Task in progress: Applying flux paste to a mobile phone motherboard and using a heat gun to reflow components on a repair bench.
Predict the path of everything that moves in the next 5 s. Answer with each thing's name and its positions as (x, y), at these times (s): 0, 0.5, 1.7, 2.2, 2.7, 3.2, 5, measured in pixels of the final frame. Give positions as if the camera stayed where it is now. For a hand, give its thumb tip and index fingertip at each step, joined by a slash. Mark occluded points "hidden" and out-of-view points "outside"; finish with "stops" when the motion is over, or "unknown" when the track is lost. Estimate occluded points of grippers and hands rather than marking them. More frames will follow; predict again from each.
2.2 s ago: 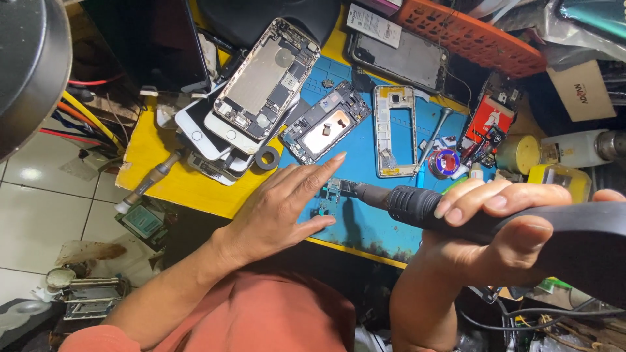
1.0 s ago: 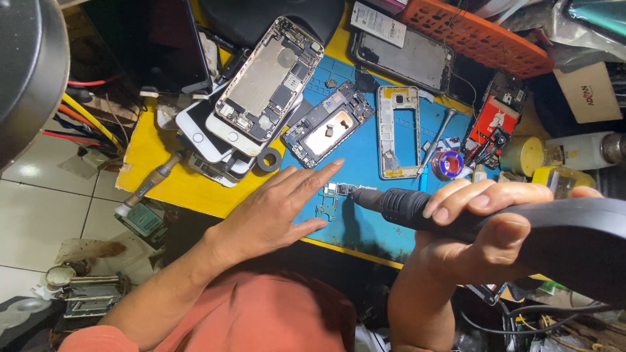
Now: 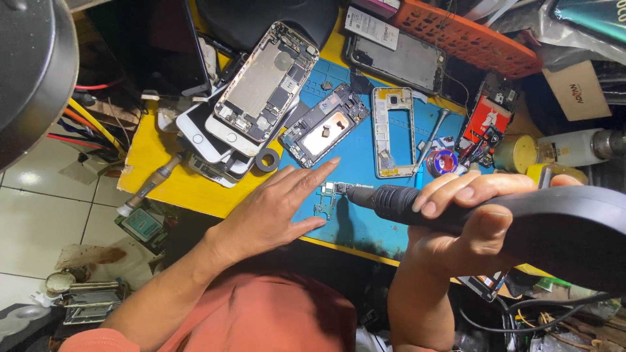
black heat gun: (504, 221) (507, 224) (525, 224) (514, 216) (515, 215) (577, 269) hidden
left hand: (324, 224)/(335, 161) (325, 224)/(336, 162) (326, 222)/(337, 163) (326, 222)/(337, 162) (325, 223)/(338, 161) (327, 220)/(336, 161) (332, 219)/(339, 179)
right hand: (503, 212)/(557, 175) (506, 212)/(561, 176) (500, 207)/(551, 173) (495, 200)/(551, 168) (492, 197)/(548, 168) outside unknown

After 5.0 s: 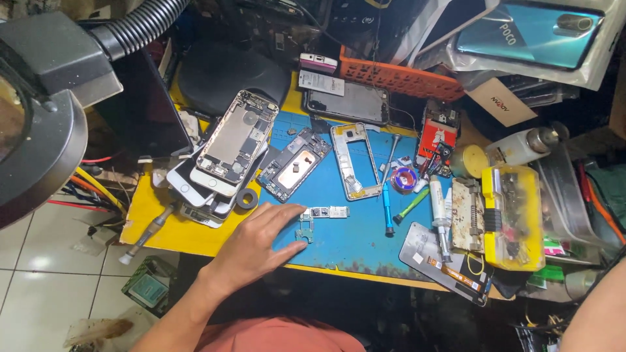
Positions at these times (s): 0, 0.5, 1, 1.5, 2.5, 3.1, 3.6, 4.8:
left hand: (305, 245)/(305, 208) (306, 243)/(308, 214) (303, 246)/(300, 225) (301, 246)/(299, 223) (301, 251)/(301, 205) (303, 249)/(299, 192) (303, 244)/(303, 189) (299, 245)/(306, 194)

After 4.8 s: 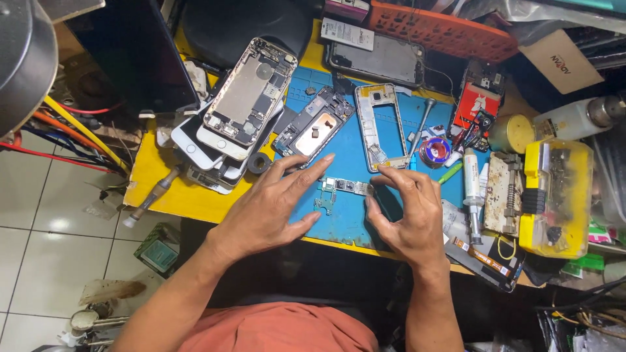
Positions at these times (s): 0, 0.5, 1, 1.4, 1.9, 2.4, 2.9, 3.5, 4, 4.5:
L-shaped phone motherboard: (338, 187) (339, 191) (343, 185) (343, 188) (344, 186) (357, 180) stops
left hand: (317, 214)/(329, 157) (317, 217)/(335, 165) (326, 210)/(343, 158) (325, 213)/(340, 165) (324, 212)/(335, 162) (330, 207)/(344, 143) (331, 199)/(348, 139) (331, 204)/(347, 143) (330, 202)/(347, 144) (336, 201)/(338, 169)
right hand: (369, 197)/(380, 165) (368, 198)/(375, 168) (371, 193)/(374, 166) (371, 196)/(375, 169) (371, 199)/(377, 171) (380, 195)/(400, 181) (380, 195)/(401, 184) (381, 197)/(405, 179) stops

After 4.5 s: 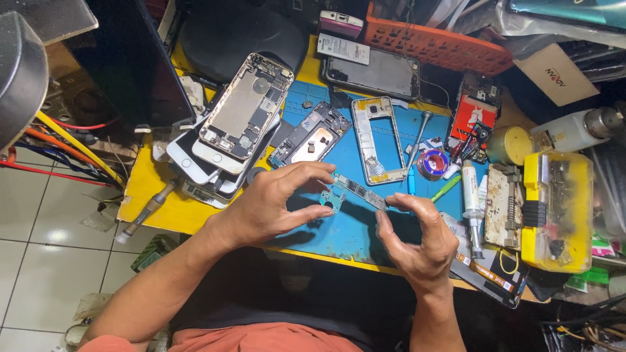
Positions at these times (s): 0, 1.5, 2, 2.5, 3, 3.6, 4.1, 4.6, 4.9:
L-shaped phone motherboard: (354, 191) (348, 203) (348, 203) (351, 204) (349, 202) (351, 202) (354, 205) (357, 194) (351, 197)
left hand: (330, 215)/(332, 182) (329, 175)/(323, 181) (325, 174)/(327, 176) (329, 176)/(331, 177) (328, 177)/(334, 173) (317, 208)/(336, 208) (314, 223)/(333, 222) (330, 226)/(342, 173) (327, 203)/(346, 161)
right hand: (379, 213)/(399, 198) (377, 219)/(385, 206) (378, 216)/(386, 205) (376, 216)/(386, 205) (376, 217)/(385, 206) (379, 218)/(390, 205) (376, 221)/(389, 208) (373, 217)/(390, 207) (355, 230)/(374, 216)

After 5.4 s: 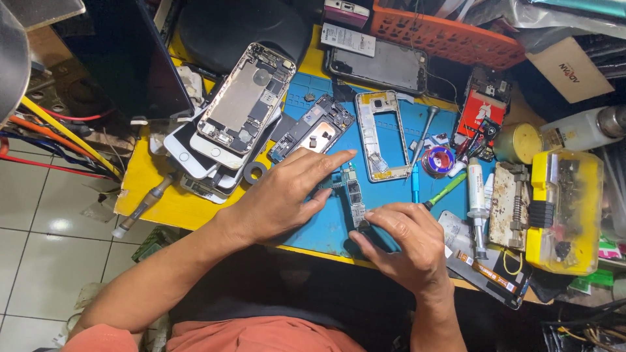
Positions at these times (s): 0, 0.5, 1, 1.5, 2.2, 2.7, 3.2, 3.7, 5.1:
left hand: (328, 190)/(353, 152) (328, 190)/(353, 157) (327, 189)/(351, 159) (328, 188)/(350, 157) (326, 187)/(351, 162) (327, 167)/(347, 137) (339, 148)/(348, 124) (317, 127)/(332, 96) (321, 132)/(328, 114)
right hand: (352, 230)/(369, 214) (347, 234)/(364, 216) (348, 233)/(364, 218) (348, 233)/(363, 222) (363, 225)/(376, 214) (394, 207)/(399, 207) (398, 212)/(405, 210) (394, 210)/(401, 208) (409, 144)/(411, 138)

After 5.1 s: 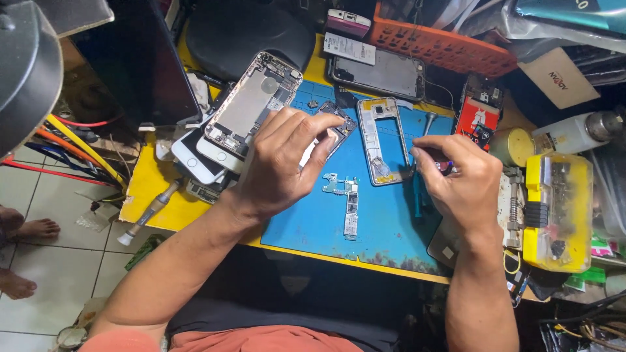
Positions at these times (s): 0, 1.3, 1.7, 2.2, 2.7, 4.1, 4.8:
L-shaped phone motherboard: (350, 201) (363, 199) (362, 214) (360, 209) (360, 204) (386, 162) (372, 139)
small square camera module: (318, 151) (318, 151) (318, 151) hidden hidden (399, 153) hidden
left hand: (331, 139)/(339, 122) (349, 189)/(359, 162) (338, 201)/(347, 197) (338, 196)/(345, 196) (337, 190)/(344, 189) (361, 139)/(369, 127) (371, 147)/(367, 113)
right hand: (413, 150)/(414, 144) (380, 180)/(373, 175) (381, 156)/(374, 145) (332, 145)/(327, 139) (331, 144)/(328, 139) (398, 154)/(395, 154) (373, 154)/(372, 158)

